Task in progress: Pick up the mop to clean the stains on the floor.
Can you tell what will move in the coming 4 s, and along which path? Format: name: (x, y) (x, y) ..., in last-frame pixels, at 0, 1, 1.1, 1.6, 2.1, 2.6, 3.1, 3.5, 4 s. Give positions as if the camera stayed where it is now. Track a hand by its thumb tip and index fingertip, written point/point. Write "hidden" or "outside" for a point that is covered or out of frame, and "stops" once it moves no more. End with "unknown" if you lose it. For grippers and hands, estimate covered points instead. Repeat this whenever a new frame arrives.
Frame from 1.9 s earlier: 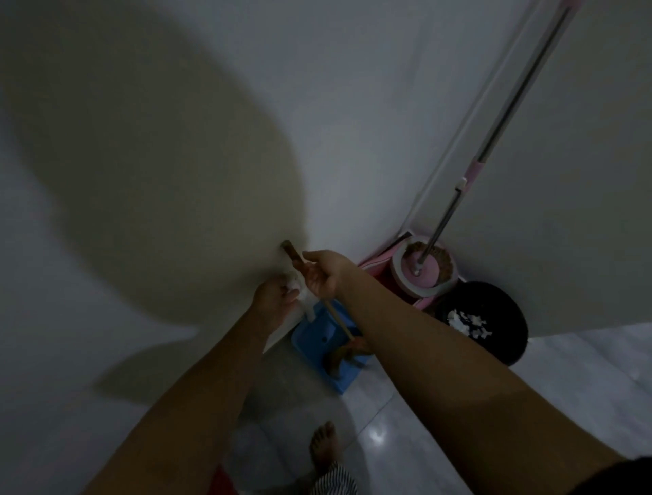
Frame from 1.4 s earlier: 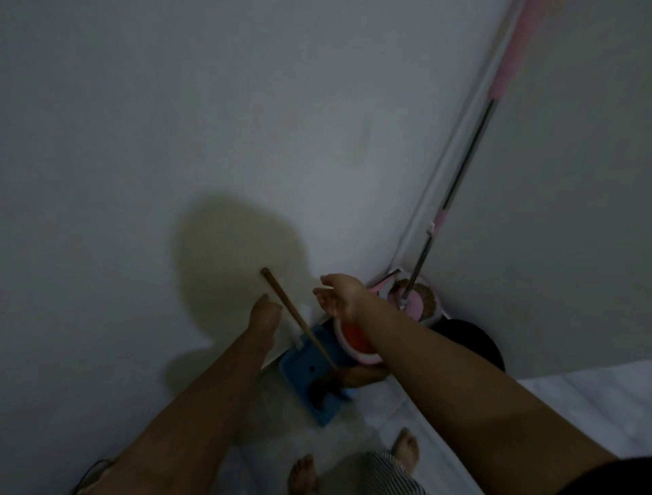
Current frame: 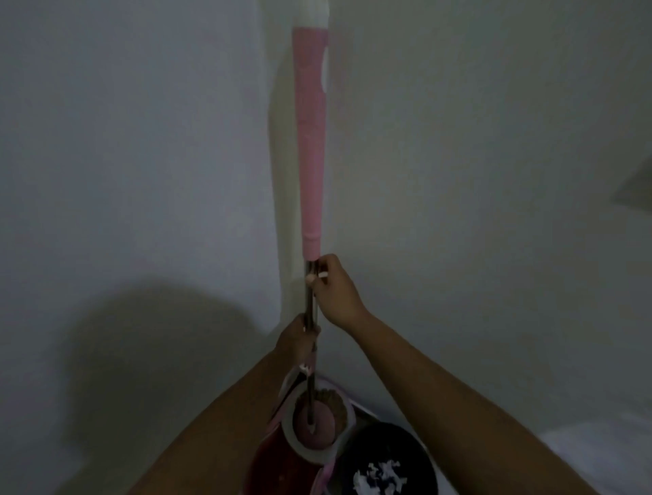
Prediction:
pink spin mop: (311, 304) outside hidden hidden hidden hidden hidden hidden hidden
left hand: (321, 329)/(315, 326) outside unknown

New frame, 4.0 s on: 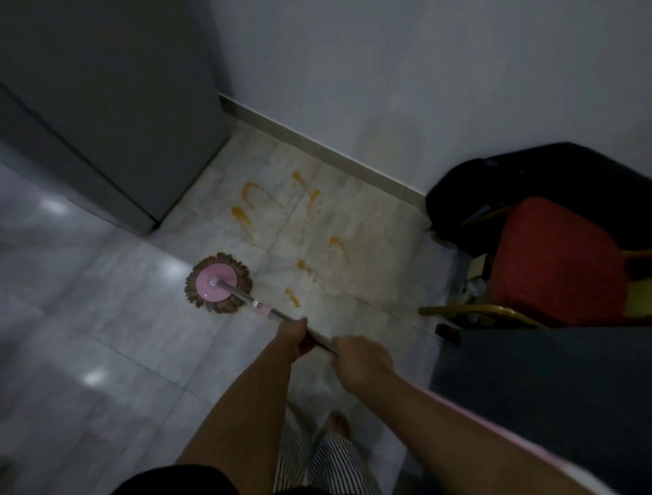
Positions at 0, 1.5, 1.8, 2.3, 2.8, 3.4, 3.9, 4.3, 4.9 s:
pink spin mop: (321, 341) (355, 425) (300, 318) (281, 282) (392, 440) (355, 344) (288, 215) (358, 297) (397, 349)
left hand: (303, 317)/(303, 321) (345, 383)/(337, 393) (297, 288)/(287, 292) (280, 262)/(272, 269) (387, 413)/(378, 409) (347, 306)/(333, 300) (286, 201)/(277, 210) (359, 274)/(340, 272) (393, 319)/(374, 312)
right hand: (325, 351)/(326, 343) (369, 462)/(367, 450) (297, 323)/(303, 319) (281, 293)/(285, 298) (407, 493)/(407, 487) (355, 353)/(356, 360) (289, 219)/(294, 223) (364, 308)/(368, 314) (405, 363)/(403, 370)

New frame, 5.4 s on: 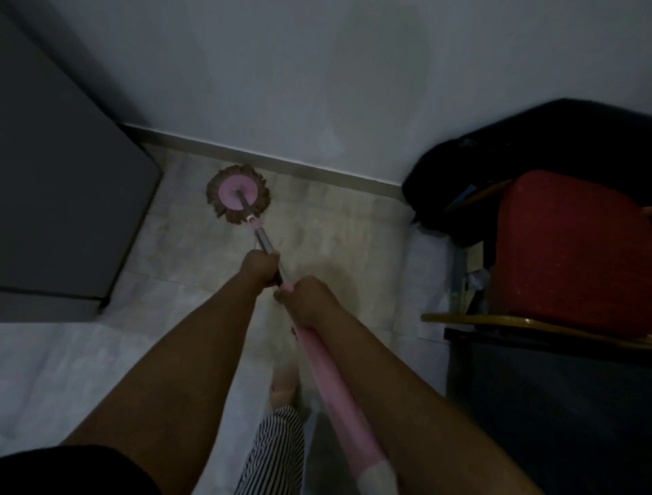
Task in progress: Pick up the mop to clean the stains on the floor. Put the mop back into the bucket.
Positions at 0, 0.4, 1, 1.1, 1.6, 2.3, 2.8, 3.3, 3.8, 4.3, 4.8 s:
pink spin mop: (281, 279) (396, 395) outside outside (390, 366) outside outside outside (196, 483) (146, 489) outside
left hand: (283, 258)/(278, 264) (393, 379)/(384, 379) outside (470, 494)/(450, 488) (383, 330)/(368, 332) outside outside outside/(67, 463) outside/(212, 463) (199, 441)/(190, 417) (74, 443)/(75, 419)
right hand: (281, 294)/(291, 301) (416, 457)/(418, 447) outside outside (394, 399)/(402, 406) outside outside outside outside outside outside

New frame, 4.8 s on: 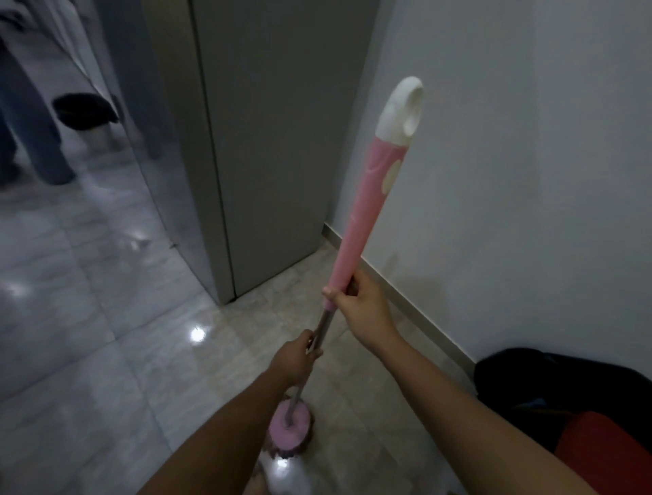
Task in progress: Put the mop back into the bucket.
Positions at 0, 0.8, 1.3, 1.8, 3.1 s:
pink spin mop: (322, 328) outside hidden hidden hidden
left hand: (319, 346)/(313, 338) (40, 445)/(19, 423) unknown
right hand: (321, 285)/(328, 278) outside unknown

